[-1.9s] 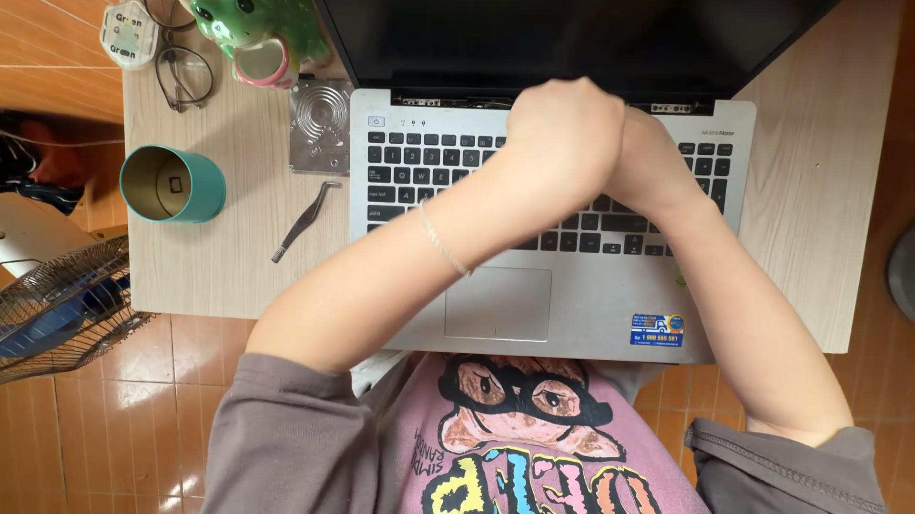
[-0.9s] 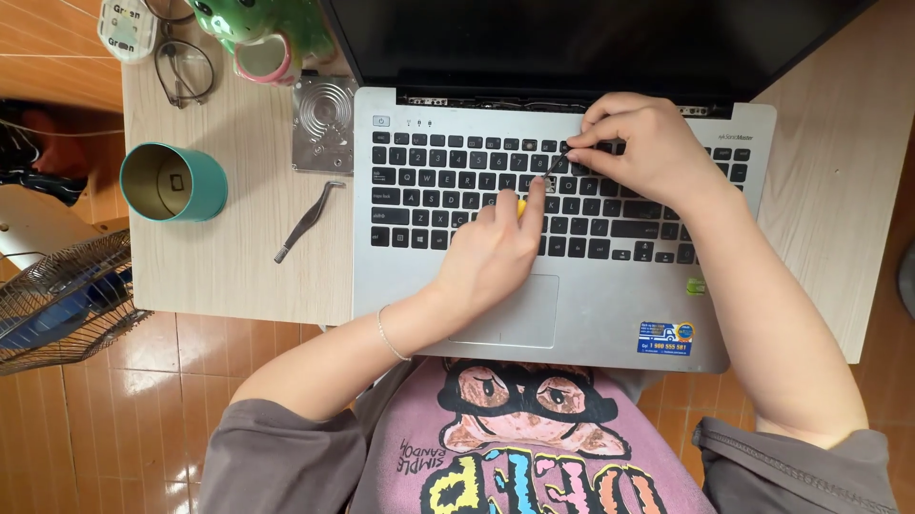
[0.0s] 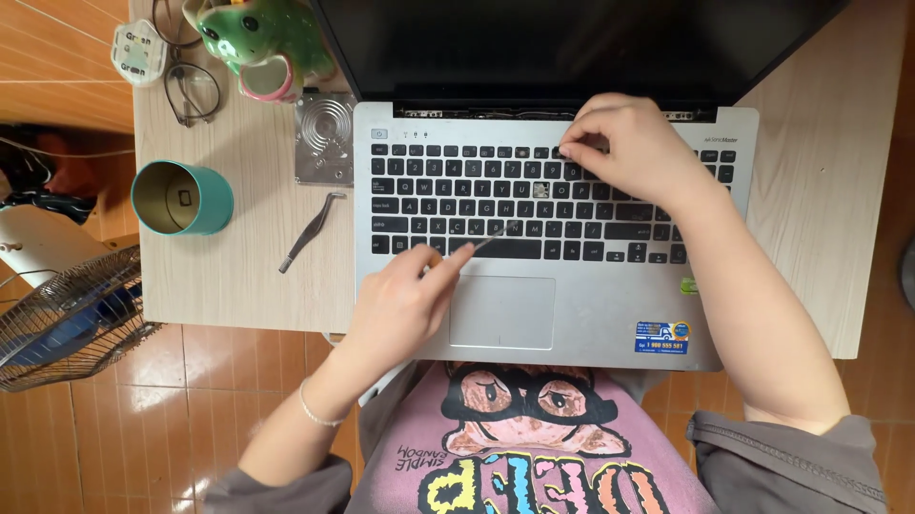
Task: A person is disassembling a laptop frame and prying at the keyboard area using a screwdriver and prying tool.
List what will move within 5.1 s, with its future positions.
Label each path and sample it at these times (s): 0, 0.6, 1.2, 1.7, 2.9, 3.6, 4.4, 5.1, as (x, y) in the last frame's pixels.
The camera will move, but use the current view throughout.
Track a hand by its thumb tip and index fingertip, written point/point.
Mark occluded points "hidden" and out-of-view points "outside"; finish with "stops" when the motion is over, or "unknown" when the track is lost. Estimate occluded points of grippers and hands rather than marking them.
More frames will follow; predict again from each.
yellow and blue screwdriver: (460, 253) (454, 274) (454, 275) (453, 276) (453, 272) (464, 268) (445, 272) (476, 286)
small black keycap: hidden hidden hidden hidden (614, 280) (586, 308) stops
small black keycap: hidden hidden hidden hidden hidden hidden (623, 280) (621, 300)
left hand: (448, 283)/(470, 246) (434, 301)/(453, 269) (434, 304)/(453, 274) (437, 301)/(451, 275) (442, 295)/(454, 266) (452, 288)/(470, 262) (438, 292)/(451, 267) (456, 311)/(482, 282)
right hand: (564, 152)/(567, 146) (565, 153)/(570, 147) (565, 146)/(570, 143) (562, 156)/(560, 149) (637, 276)/(629, 271) (626, 308)/(630, 298) (633, 284)/(630, 271) (621, 310)/(629, 292)

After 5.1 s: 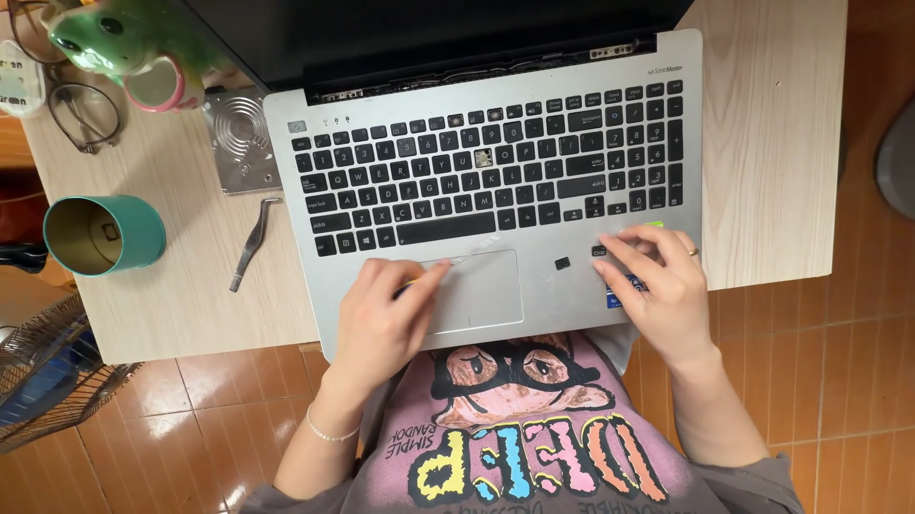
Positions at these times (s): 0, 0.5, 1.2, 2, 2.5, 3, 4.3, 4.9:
yellow and blue screwdriver: (448, 264) (473, 261) (472, 266) stops
small black keycap: (599, 251) (576, 266) (519, 202) (449, 121) (463, 128) hidden hidden hidden
left hand: (427, 296)/(446, 261) (477, 302)/(489, 280) (447, 274)/(458, 266) (446, 126)/(441, 121) (450, 127)/(449, 126) (453, 126)/(447, 127) (447, 127)/(444, 108) (386, 273)/(387, 268)
right hand: (601, 262)/(605, 242) (586, 261)/(580, 260) (507, 279)/(506, 277) (495, 156)/(472, 133) (506, 146)/(477, 130) (505, 145)/(471, 125) (493, 171)/(474, 134) (503, 142)/(473, 144)

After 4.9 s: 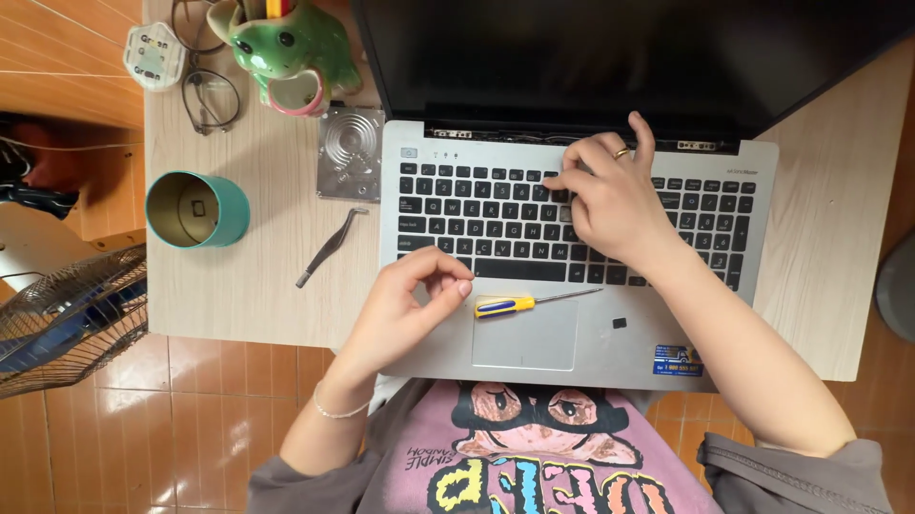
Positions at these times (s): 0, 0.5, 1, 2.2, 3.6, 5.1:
small black keycap: (619, 323) (619, 323) (619, 323) hidden (586, 233) (586, 228)
left hand: (467, 288)/(465, 283) (465, 318)/(463, 313) (469, 323)/(470, 317) (472, 314)/(470, 313) (582, 241)/(591, 217) (591, 246)/(605, 227)
right hand: (581, 193)/(554, 188) (572, 196)/(554, 182) (580, 178)/(555, 178) (620, 316)/(628, 311) (603, 232)/(592, 234) (599, 228)/(578, 216)

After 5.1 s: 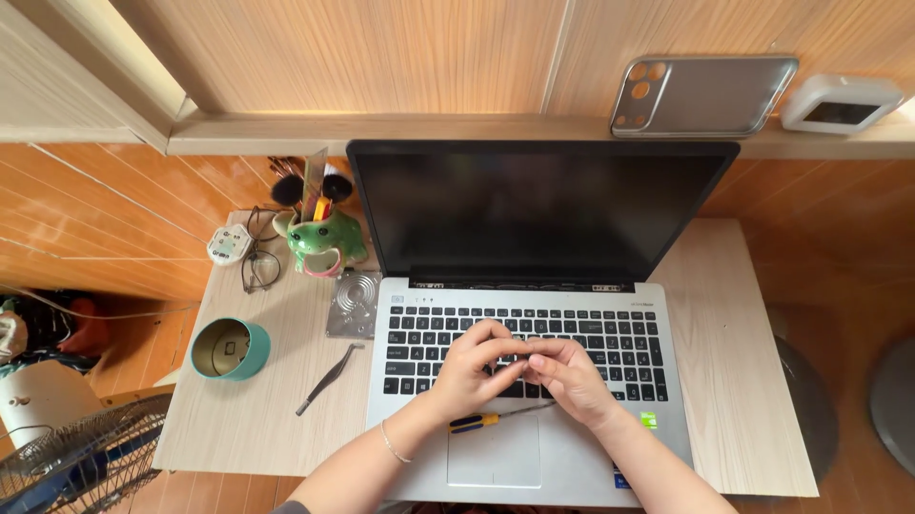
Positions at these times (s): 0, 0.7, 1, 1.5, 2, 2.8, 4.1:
small black keycap: (525, 358) (528, 351) (529, 348) (531, 343) (565, 313) (533, 323) hidden
left hand: (522, 367)/(527, 350) (522, 363)/(527, 346) (521, 362)/(528, 345) (518, 357)/(528, 339) (508, 336)/(513, 320) stops
right hand: (536, 360)/(521, 352) (529, 360)/(525, 345) (530, 363)/(524, 352) (534, 354)/(533, 346) (573, 312)/(572, 307) (537, 327)/(543, 321) (530, 348)/(536, 342)

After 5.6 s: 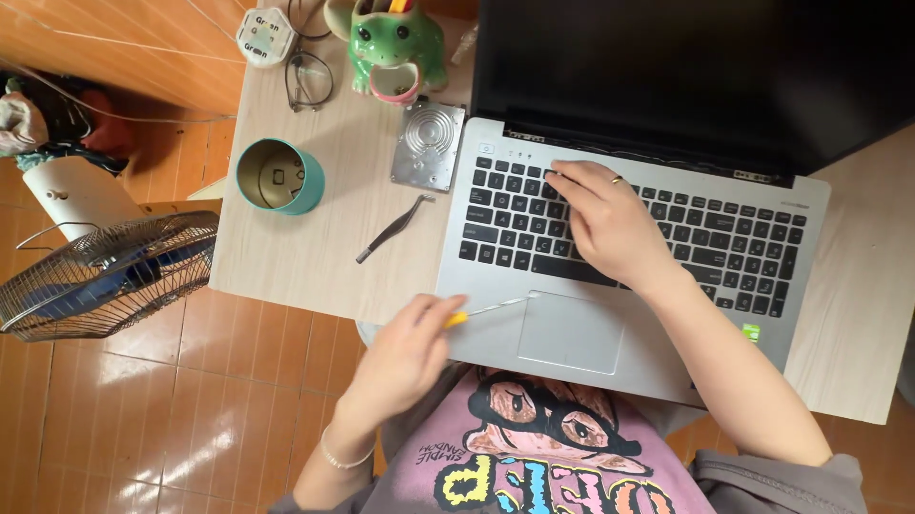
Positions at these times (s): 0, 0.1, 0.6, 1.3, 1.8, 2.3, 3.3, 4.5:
yellow and blue screwdriver: (463, 317) (433, 318) (429, 316) (449, 282) (446, 222) (459, 201) (457, 221) (457, 220)
left hand: (439, 339)/(459, 299) (413, 336)/(428, 301) (406, 331)/(424, 302) (443, 300)/(447, 270) (444, 241)/(447, 218) (442, 228)/(460, 195) (443, 253)/(463, 206) (448, 246)/(466, 198)
right hand: (575, 207)/(553, 178) (557, 203)/(540, 176) (544, 209)/(526, 171) (544, 198)/(504, 168) (538, 195)/(514, 171) (531, 174)/(508, 167) (525, 176)/(502, 165) (509, 172)/(505, 158)

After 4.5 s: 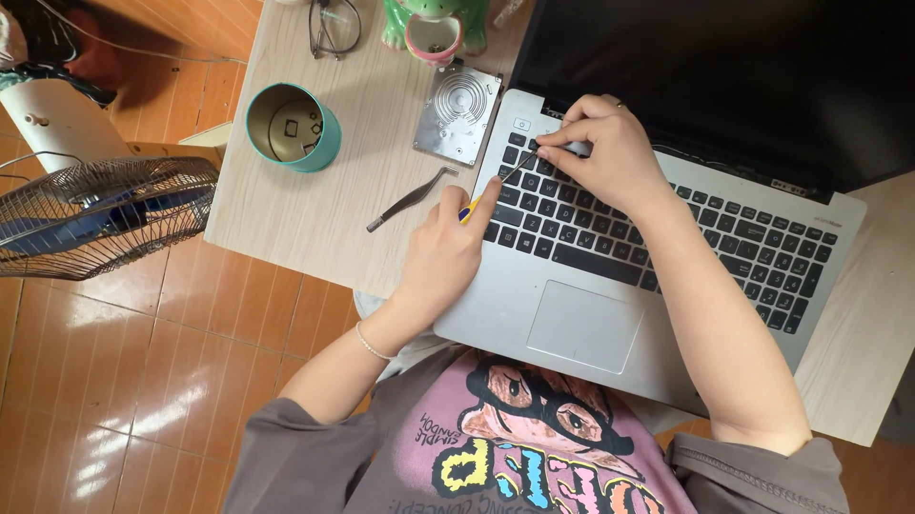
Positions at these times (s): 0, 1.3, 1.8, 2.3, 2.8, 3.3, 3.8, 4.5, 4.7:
yellow and blue screwdriver: (479, 201) (459, 244) (515, 302) (543, 301) (557, 294) stops
small black keycap: (535, 146) (529, 148) (532, 149) (533, 146) (538, 145) (536, 143) (536, 140) (540, 137) (571, 112)
left hand: (467, 227)/(494, 179) (454, 267)/(471, 239) (499, 321)/(524, 302) (520, 319)/(558, 301) (505, 208)/(536, 175) (511, 174)/(525, 144) (498, 176)/(529, 138) (508, 176)/(536, 139) (511, 172)/(536, 139)
right hand: (540, 157)/(539, 141) (538, 147)/(543, 150) (540, 150)/(549, 149) (546, 144)/(551, 147) (545, 145)/(546, 133) (548, 149)/(546, 140) (547, 144)/(548, 140) (546, 136)/(550, 130) (574, 109)/(577, 109)

